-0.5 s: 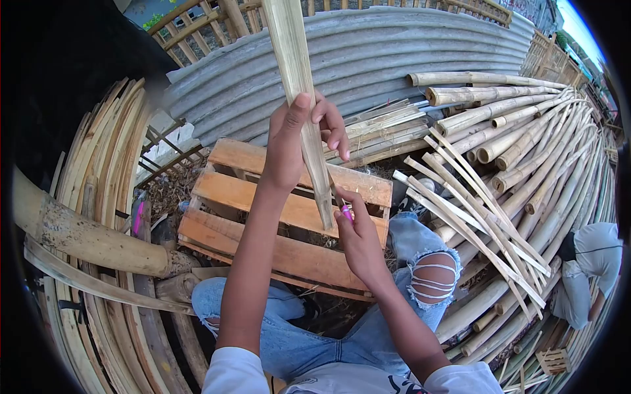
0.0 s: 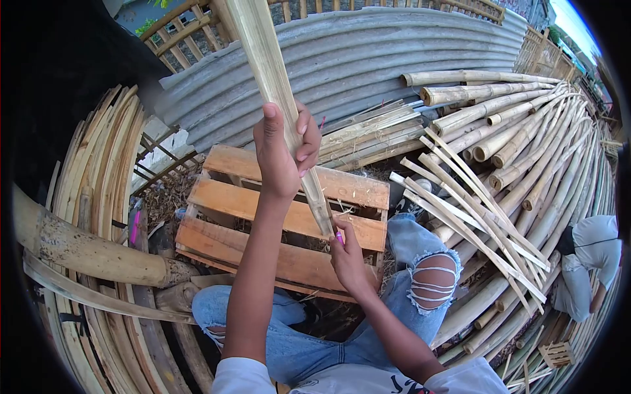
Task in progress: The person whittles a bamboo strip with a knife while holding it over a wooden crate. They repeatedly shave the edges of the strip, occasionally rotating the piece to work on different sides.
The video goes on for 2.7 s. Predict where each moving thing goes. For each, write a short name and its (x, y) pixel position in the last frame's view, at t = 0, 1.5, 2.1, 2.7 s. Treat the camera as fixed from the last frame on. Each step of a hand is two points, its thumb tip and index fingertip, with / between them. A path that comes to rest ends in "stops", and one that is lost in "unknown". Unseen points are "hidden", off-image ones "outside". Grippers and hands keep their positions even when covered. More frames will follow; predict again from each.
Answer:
flat bamboo strip: (278, 93) (295, 115) (263, 112) (274, 108)
knife with pink handle: (338, 231) (330, 223) (330, 216) (334, 233)
left hand: (256, 102)/(299, 126) (268, 109)/(310, 134) (251, 126)/(294, 140) (259, 124)/(303, 143)

